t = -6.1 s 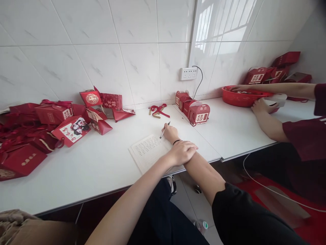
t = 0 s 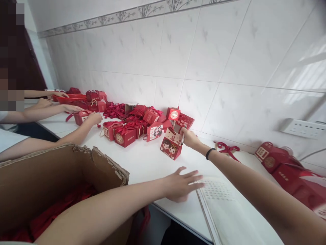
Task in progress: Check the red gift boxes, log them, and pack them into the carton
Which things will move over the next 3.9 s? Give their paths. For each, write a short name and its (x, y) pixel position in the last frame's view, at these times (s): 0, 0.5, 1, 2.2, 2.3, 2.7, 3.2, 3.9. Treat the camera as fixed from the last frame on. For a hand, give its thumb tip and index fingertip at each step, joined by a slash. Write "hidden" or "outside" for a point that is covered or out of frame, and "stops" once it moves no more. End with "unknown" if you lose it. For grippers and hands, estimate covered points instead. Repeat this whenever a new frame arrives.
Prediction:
clear pen with black grip: (181, 138) (201, 162) (222, 186) (222, 204) (220, 199) (224, 198) (224, 199) (225, 201)
red gift box with two cartoon faces: (172, 144) (183, 173) (189, 195) (192, 207) (192, 206) (194, 207) stops
left hand: (190, 195)/(205, 186) (180, 155)/(179, 143) (189, 169)/(187, 172) (195, 175)/(197, 174) (194, 177)/(199, 173) (192, 181)/(201, 171) (194, 180)/(194, 159) (192, 183)/(200, 162)
right hand: (183, 139)/(180, 135) (194, 159)/(197, 158) (207, 179)/(207, 173) (205, 188)/(205, 181) (203, 187)/(204, 184) (205, 183)/(216, 194) (205, 185)/(218, 196) (208, 185)/(218, 196)

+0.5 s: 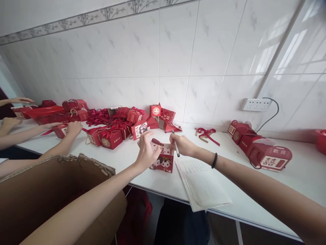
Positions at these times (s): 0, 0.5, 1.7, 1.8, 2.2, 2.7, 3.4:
clear pen with black grip: (176, 147) (187, 160) (186, 172) (185, 169) (187, 167) stops
red gift box with two cartoon faces: (163, 159) (166, 173) (167, 181) stops
left hand: (157, 145)/(155, 135) (163, 154)/(163, 156) (167, 157)/(170, 156) (166, 158)/(171, 155) (166, 162)/(173, 153) (167, 161)/(166, 145) (166, 163)/(169, 146)
right hand: (171, 146)/(172, 144) (177, 158)/(176, 153) (174, 164)/(174, 159) (172, 164)/(174, 161) (173, 160)/(182, 166) (174, 162)/(184, 168) (176, 161)/(184, 167)

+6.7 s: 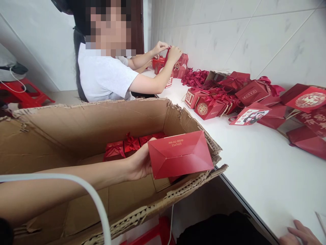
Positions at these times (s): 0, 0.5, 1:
clear pen with black grip: hidden (169, 183) (148, 213)
red gift box with two cartoon faces: (180, 155) (195, 162) (189, 160)
left hand: (164, 140)/(171, 149) (173, 150)/(181, 156) (168, 151)/(178, 155)

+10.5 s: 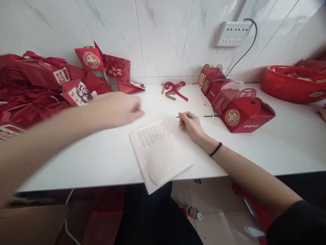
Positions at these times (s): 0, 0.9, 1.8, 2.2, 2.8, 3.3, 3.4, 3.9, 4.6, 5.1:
clear pen with black grip: (197, 116) (191, 118) (185, 140) (179, 146) (188, 138) (193, 125) (194, 126) (189, 124) (190, 124) (195, 119)
lined notepad with handwritten numbers: (159, 153) (159, 153) (159, 153) (158, 175) (162, 161) (156, 158) stops
right hand: (180, 109)/(184, 115) (175, 127)/(182, 129) (171, 134)/(172, 132) (167, 143)/(172, 138) (167, 134)/(177, 131) (170, 122)/(176, 128) (168, 127)/(178, 131) (171, 133)/(180, 136) (172, 132)/(181, 135) (175, 115)/(181, 124)

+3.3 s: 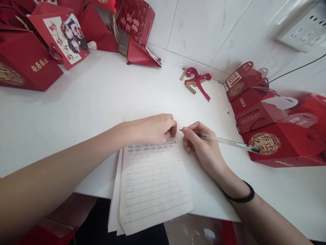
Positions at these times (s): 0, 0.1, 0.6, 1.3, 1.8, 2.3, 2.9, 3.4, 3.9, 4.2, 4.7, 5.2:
clear pen with black grip: (220, 140) (221, 143) (213, 136) (214, 136) (222, 131) (219, 128) (215, 126) (215, 122) (213, 120) (217, 120) (269, 134) (277, 129)
red gift box with wedding couple picture: (64, 37) (64, 37) (64, 37) (64, 37) (64, 37) (64, 37) (64, 37) (57, 31) (155, 72) (196, 96) (192, 126) (199, 130)
left hand: (168, 135)/(172, 139) (171, 137)/(172, 139) (176, 141)/(172, 139) (176, 141)/(172, 139) (177, 133)/(172, 135) (135, 70)/(135, 72) (58, 71)/(64, 57) (63, 44)/(58, 43) (140, 45)/(146, 44) (215, 59)/(211, 56) (224, 101)/(211, 100) (229, 110)/(225, 101)
right hand: (187, 124)/(190, 134) (181, 128)/(191, 138) (181, 137)/(192, 146) (182, 137)/(194, 146) (197, 115)/(197, 129) (210, 110)/(201, 116) (208, 113)/(199, 118) (211, 112)/(202, 118) (210, 110)/(202, 117) (220, 108)/(216, 111) (275, 87)/(258, 81) (268, 85)/(256, 90)

